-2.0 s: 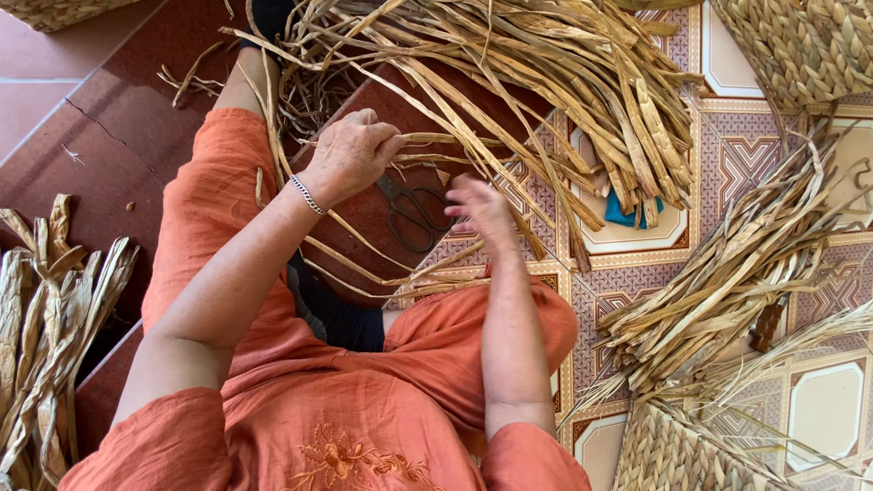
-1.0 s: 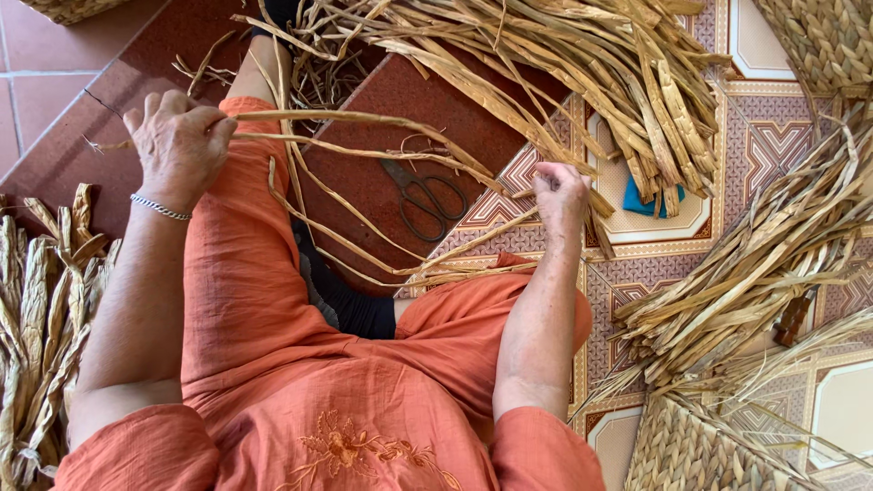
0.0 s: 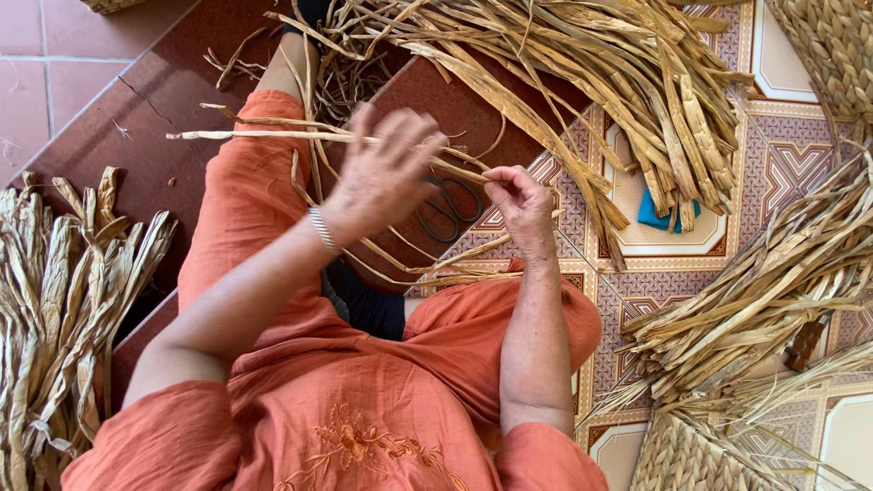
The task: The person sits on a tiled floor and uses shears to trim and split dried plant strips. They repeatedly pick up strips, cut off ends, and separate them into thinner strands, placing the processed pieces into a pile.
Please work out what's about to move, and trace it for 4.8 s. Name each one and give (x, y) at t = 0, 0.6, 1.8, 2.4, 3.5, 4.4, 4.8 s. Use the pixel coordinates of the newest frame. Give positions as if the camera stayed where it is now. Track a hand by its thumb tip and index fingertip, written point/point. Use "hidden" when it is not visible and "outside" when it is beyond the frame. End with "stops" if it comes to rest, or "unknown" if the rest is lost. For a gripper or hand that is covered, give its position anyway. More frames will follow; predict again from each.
pale dried plant strip: (334, 136) (376, 206) (399, 238) (391, 234) stops
dried plant strip with hooked tip: (334, 128) (334, 128) (389, 148) (443, 107) (427, 83) (426, 75) (428, 96)
left hand: (426, 187)/(429, 135) (495, 213)/(480, 217) (348, 228)/(357, 221) (450, 202)/(472, 189) (427, 153)/(437, 146) (363, 92)/(359, 84) (505, 171)/(509, 137)
right hand: (489, 185)/(488, 177) (587, 176)/(570, 175) (539, 206)/(540, 191) (552, 190)/(553, 185) (583, 187)/(587, 173) stops

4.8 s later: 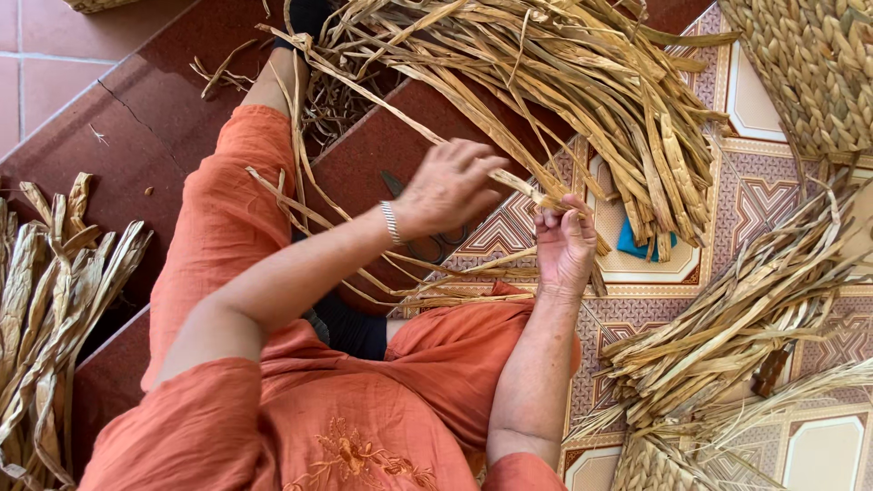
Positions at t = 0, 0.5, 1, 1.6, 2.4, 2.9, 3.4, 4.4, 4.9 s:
black metal shears: (434, 240) (434, 240) (434, 240) (434, 240) (434, 240) (434, 240) (434, 240) (429, 225) (382, 223)
dried plant strip with hooked tip: (423, 130) (401, 193) (453, 235) (396, 240) (393, 253) (362, 253) stops
long golden dried plant strip: hidden hidden hidden hidden (467, 113) (405, 145) (362, 174) (434, 253) (417, 243)
left hand: (492, 196)/(497, 164) (536, 222)/(531, 221) (482, 250)/(484, 239) (322, 229)/(303, 222) (374, 259)/(391, 229) (421, 206)/(423, 203) (379, 180)/(375, 163) (427, 314)/(421, 308) (422, 311)/(413, 308)
right hand: (572, 216)/(569, 202) (589, 207)/(577, 206) (653, 251)/(644, 249) (591, 244)/(590, 247) (547, 207)/(558, 201) (526, 206)/(529, 211) (443, 231)/(448, 223) (462, 193)/(450, 197) (432, 220)/(434, 192)

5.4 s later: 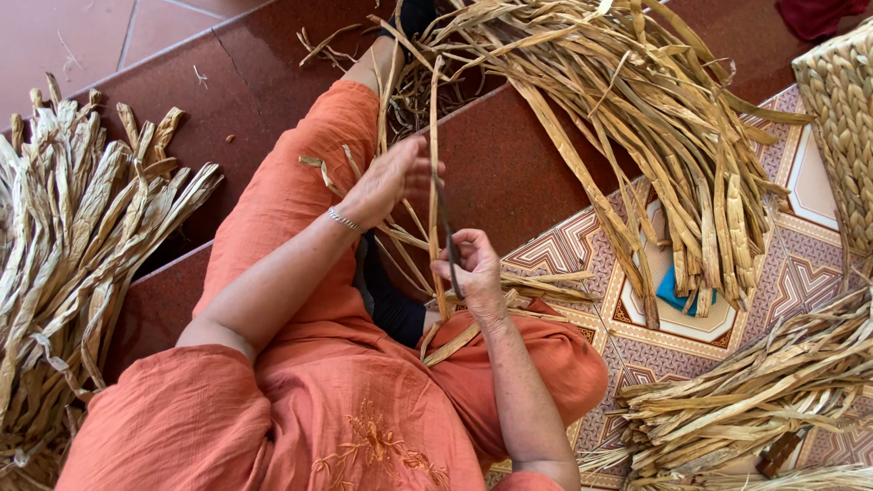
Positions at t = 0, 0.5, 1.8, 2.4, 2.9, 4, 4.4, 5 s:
black metal shears: (447, 239) (476, 223) (631, 281) (617, 277) (515, 260) (510, 253) (603, 278) (535, 238)
long golden dried plant strip: (434, 218) (393, 230) (362, 253) (340, 231) (364, 233) (364, 246) (373, 230) (363, 219)
left hand: (412, 146)/(430, 147) (432, 176)/(440, 186) (325, 105)/(311, 73) (485, 308)/(481, 304) (494, 214)/(497, 212) (489, 220)/(488, 224) (539, 240)/(546, 231) (436, 314)/(458, 262)
right hand: (437, 263)/(454, 239) (475, 230)/(471, 207) (651, 275)/(627, 261) (621, 263)/(607, 246) (501, 243)/(502, 233) (495, 237)/(493, 241) (596, 257)/(585, 260) (512, 240)/(537, 219)

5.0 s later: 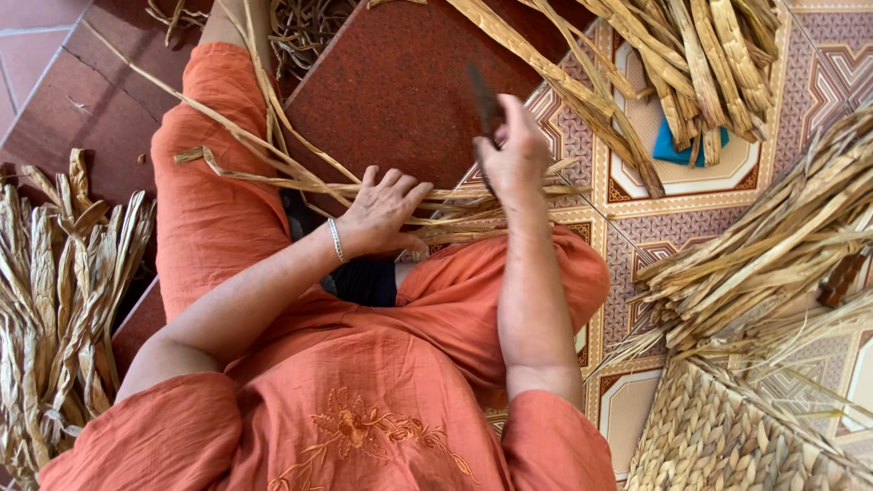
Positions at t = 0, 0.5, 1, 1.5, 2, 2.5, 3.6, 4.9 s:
black metal shears: (488, 125) (461, 122) stops
dried plant strip with hooked tip: (341, 188) (341, 188) (341, 188) (382, 188) (401, 210) (381, 196) (382, 204) (431, 184)
long golden dried plant strip: (307, 177) (307, 183) (304, 177) (318, 179) (344, 192) (354, 172) (370, 182) (432, 180)
left hand: (422, 248)/(426, 184) (420, 212)/(424, 199) (417, 181)/(420, 171) (411, 168)/(422, 156) (440, 163)/(452, 147) (508, 138)/(502, 120) (534, 140)/(524, 161) (330, 199)/(313, 197)
right hand: (477, 138)/(495, 102) (451, 137)/(453, 94) (515, 100)/(520, 95) (573, 88)/(563, 81) (546, 105)/(541, 79) (524, 110)/(530, 95) (571, 98)/(551, 105) (717, 141)/(699, 135)

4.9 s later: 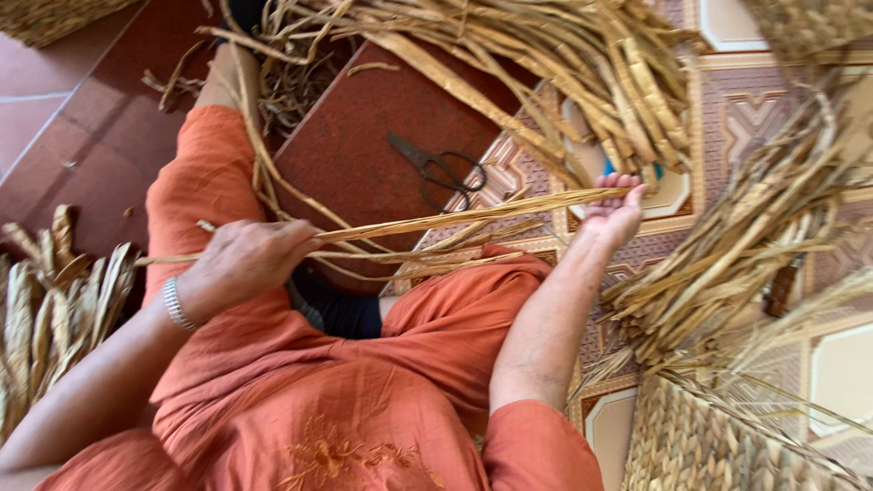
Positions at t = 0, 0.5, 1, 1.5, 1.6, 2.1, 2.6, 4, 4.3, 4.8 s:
pale dried plant strip: hidden hidden hidden hidden hidden hidden (334, 247) (331, 241) (327, 257) (402, 254)
dried plant strip with hooked tip: (409, 225) (471, 197) (618, 227) (742, 252) (738, 255) hidden hidden hidden hidden hidden
long golden dried plant strip: (409, 224) (471, 194) (617, 224) (734, 248) (731, 251) hidden hidden hidden hidden hidden
tan dried plant strip: hidden hidden (337, 261) (337, 261) (337, 261) (332, 248) (327, 236) (348, 226) (343, 243) (396, 250)
left hand: (316, 244)/(300, 243) (296, 197)/(285, 147) (359, 228)/(366, 196) (349, 230)/(357, 207) (355, 234)/(363, 212) (386, 240)/(390, 223) (436, 240)/(434, 231) (488, 199)/(482, 201) (493, 199)/(489, 219) (506, 232)/(489, 241)
right hand: (652, 180)/(637, 176) (718, 216)/(701, 212) outside (664, 323)/(681, 321) (658, 324)/(676, 322) (660, 308)/(669, 307) (565, 182)/(562, 181) (516, 176)/(502, 169) (522, 170)/(503, 176) (572, 177)/(556, 175)

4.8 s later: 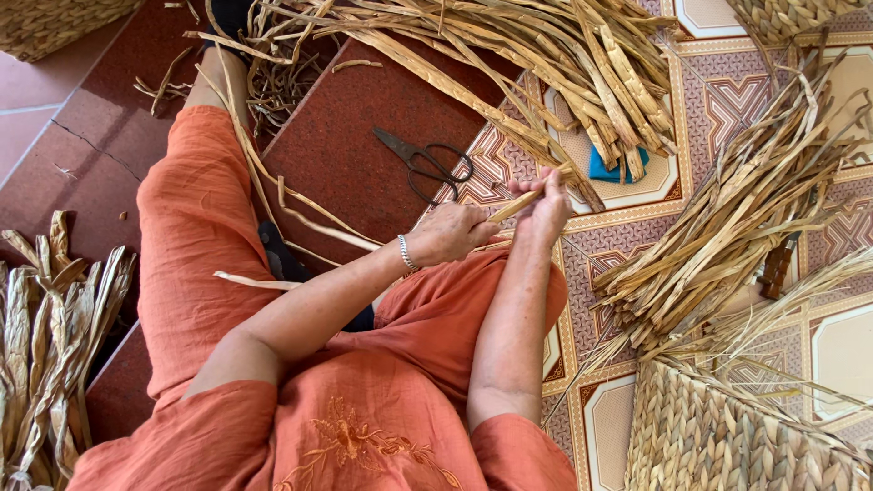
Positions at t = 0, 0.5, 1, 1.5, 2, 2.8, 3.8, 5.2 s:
pale dried plant strip: (396, 255) (435, 259) (423, 263) (421, 216) outside (721, 228) hidden hidden
tan dried plant strip: (389, 251) (434, 263) (423, 267) (420, 222) outside (724, 232) hidden hidden
thin dried plant strip: (334, 221) (334, 221) (334, 221) (334, 221) (334, 221) (334, 221) (316, 208) (324, 211)
thin dried plant strip: (321, 258) (321, 258) (321, 258) (321, 258) (321, 258) (321, 258) (304, 212) (320, 236)
left hand: (496, 228)/(480, 238) (404, 281)/(387, 277) (317, 313)/(313, 312) (274, 218)/(274, 199) (280, 206)/(285, 194) (364, 278)/(379, 228) (376, 214)/(380, 194) (461, 183)/(451, 194)
right hand: (560, 172)/(544, 171) (601, 185)/(587, 182) (616, 186)/(601, 185) (619, 187)/(604, 186) outside (631, 284)/(666, 278) (490, 144)/(485, 140) (481, 157)/(472, 144)

